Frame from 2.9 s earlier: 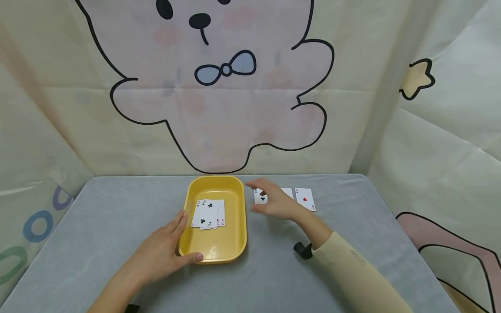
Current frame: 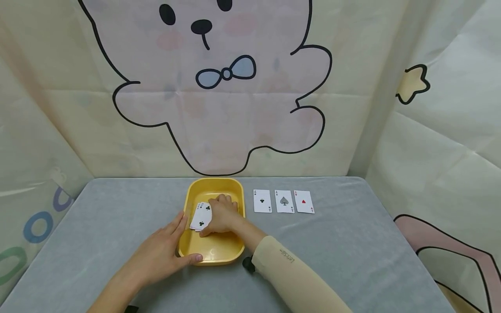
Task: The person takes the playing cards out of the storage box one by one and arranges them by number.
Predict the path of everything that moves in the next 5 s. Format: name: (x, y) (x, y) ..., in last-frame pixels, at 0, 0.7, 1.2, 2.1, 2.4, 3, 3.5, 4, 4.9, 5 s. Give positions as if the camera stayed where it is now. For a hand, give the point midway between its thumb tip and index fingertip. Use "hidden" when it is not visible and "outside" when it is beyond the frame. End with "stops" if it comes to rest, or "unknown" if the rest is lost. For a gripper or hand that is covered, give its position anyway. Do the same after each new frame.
two of clubs playing card: (204, 216) (204, 216) (205, 215) (215, 201) (224, 199) (249, 200) (260, 213) (265, 221) (265, 227) (265, 227)
right hand: (206, 219) (206, 219) (206, 218) (216, 203) (226, 202) (250, 202) (262, 215) (267, 225) (268, 230) (268, 230)

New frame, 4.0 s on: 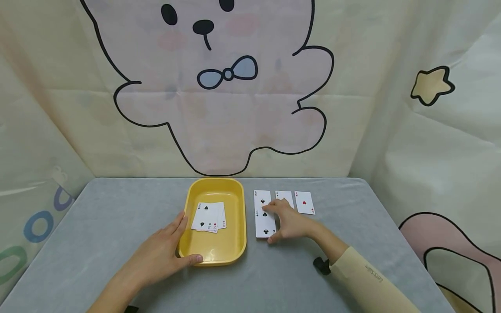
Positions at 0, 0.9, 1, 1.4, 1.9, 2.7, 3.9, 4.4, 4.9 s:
right hand: (268, 226) (268, 231) (269, 231) (270, 218) (263, 204) (235, 199) (204, 203) (201, 213) (203, 218)

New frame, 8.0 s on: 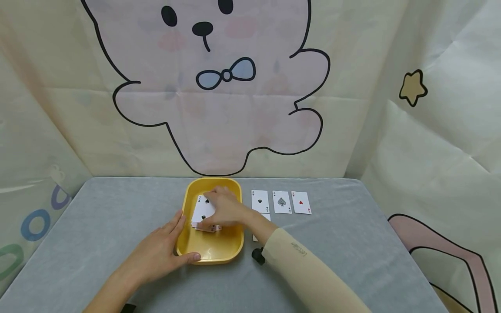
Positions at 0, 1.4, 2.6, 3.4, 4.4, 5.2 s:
two of spades playing card: (205, 209) (248, 206) (285, 215) (287, 225) stops
right hand: (203, 210) (246, 208) (284, 218) (289, 229) (289, 226) (269, 204)

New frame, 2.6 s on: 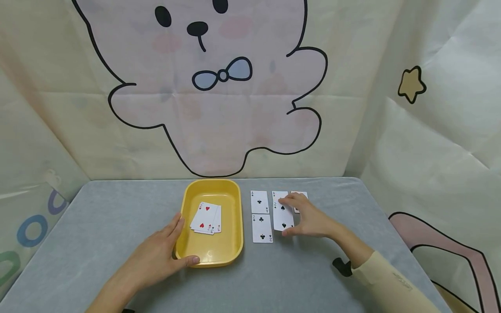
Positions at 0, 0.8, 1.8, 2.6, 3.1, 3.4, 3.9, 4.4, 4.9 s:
two of spades playing card: (283, 216) (286, 226) stops
right hand: (283, 218) (288, 229) (289, 226) (268, 204) (247, 203) (235, 202) (217, 201) (201, 210) (200, 215)

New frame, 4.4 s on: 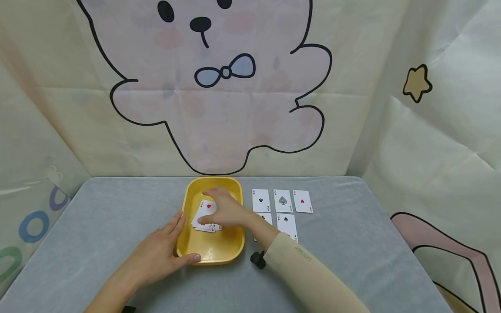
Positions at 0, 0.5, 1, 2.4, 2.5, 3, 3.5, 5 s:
two of hearts playing card: (206, 214) (206, 214) (205, 215) (204, 215) (204, 215) (204, 210) (212, 207) (258, 217)
right hand: (202, 208) (201, 213) (204, 217) (203, 217) (202, 217) (201, 211) (209, 208) (256, 218)

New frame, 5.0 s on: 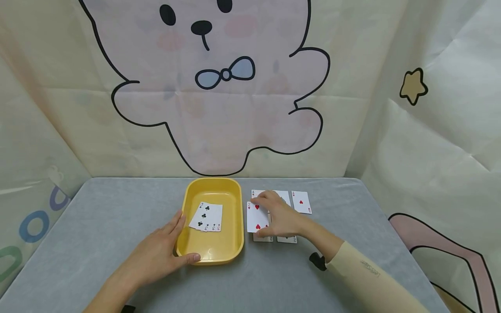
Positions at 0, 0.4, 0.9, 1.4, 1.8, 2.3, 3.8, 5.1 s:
two of hearts playing card: (258, 217) (276, 219) (295, 221) (307, 226) (309, 228) stops
right hand: (255, 218) (274, 221) (293, 222) (307, 228) (309, 231) (309, 230) (267, 199) (206, 202)

